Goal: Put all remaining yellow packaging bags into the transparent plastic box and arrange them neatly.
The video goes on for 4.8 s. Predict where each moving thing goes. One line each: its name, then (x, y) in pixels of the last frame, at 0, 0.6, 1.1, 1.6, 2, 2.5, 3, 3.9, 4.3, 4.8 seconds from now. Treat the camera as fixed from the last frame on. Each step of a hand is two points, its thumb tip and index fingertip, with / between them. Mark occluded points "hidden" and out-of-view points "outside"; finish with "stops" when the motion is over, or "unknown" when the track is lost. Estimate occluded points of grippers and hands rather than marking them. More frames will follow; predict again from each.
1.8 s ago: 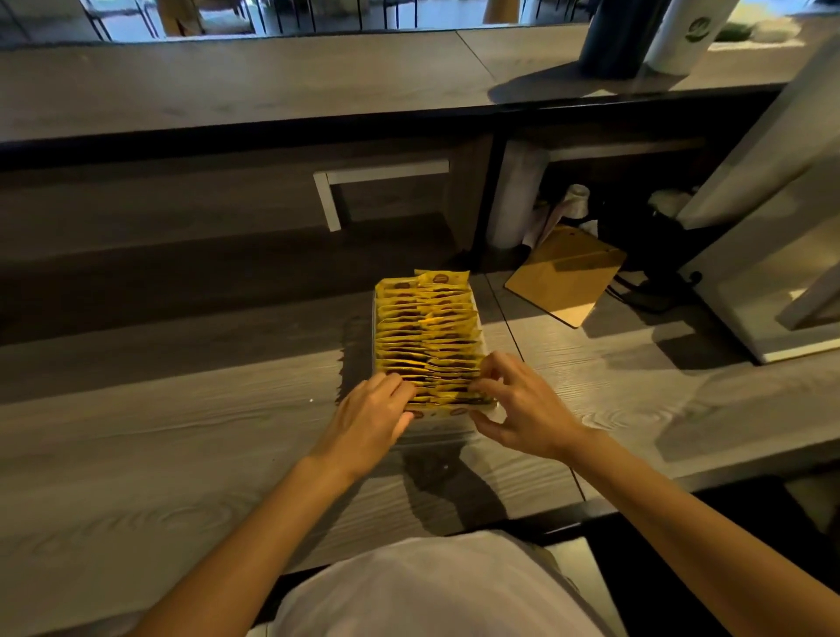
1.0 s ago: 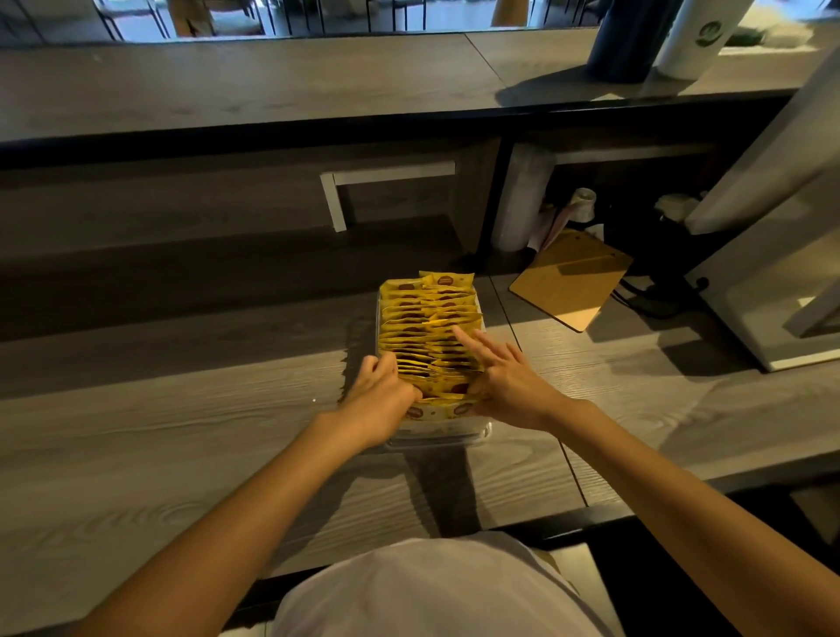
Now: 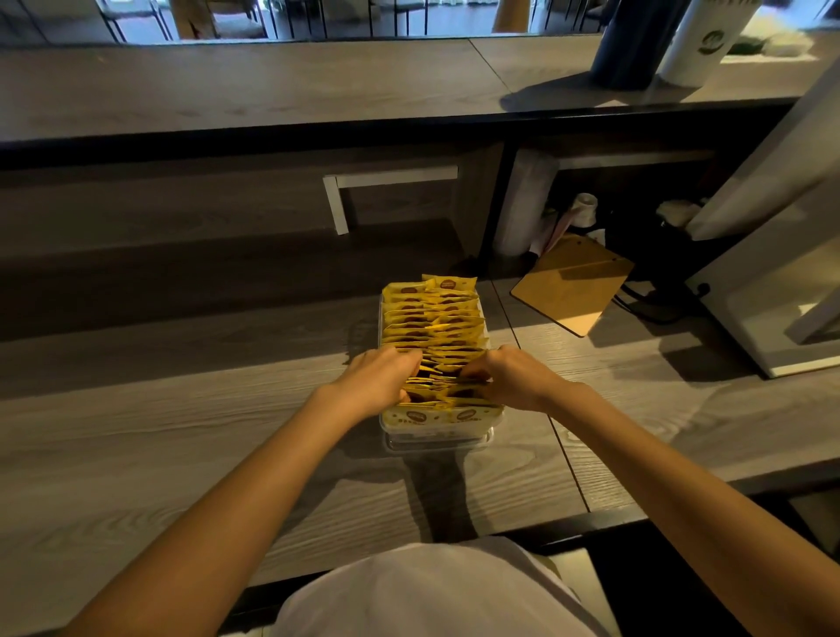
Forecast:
left hand: (413, 392)/(416, 372) (422, 393)/(428, 386) (418, 395)/(412, 388) (409, 365)/(410, 359) (402, 354)/(409, 360) (408, 363)/(424, 358) (412, 356)/(411, 354) (415, 335)/(414, 342) (412, 332)/(411, 311) (406, 332)/(413, 334)
right hand: (463, 388)/(452, 380) (465, 386)/(454, 379) (461, 384)/(454, 381) (468, 370)/(457, 344) (471, 356)/(458, 336) (462, 365)/(457, 362) (473, 356)/(463, 340) (465, 338)/(461, 337) (467, 331)/(456, 317) (462, 323)/(455, 320)

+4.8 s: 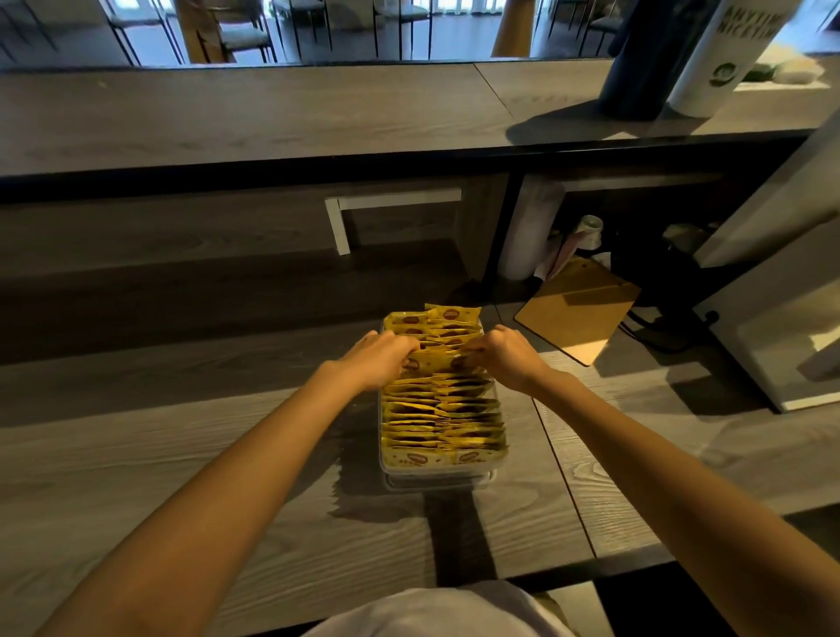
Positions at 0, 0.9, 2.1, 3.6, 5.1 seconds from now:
left hand: (408, 365)/(415, 366) (408, 356)/(413, 336) (414, 326)/(420, 312) (426, 324)/(418, 294) (419, 385)/(403, 343)
right hand: (466, 356)/(459, 352) (466, 344)/(458, 331) (460, 319)/(451, 310) (442, 321)/(447, 291) (470, 386)/(476, 345)

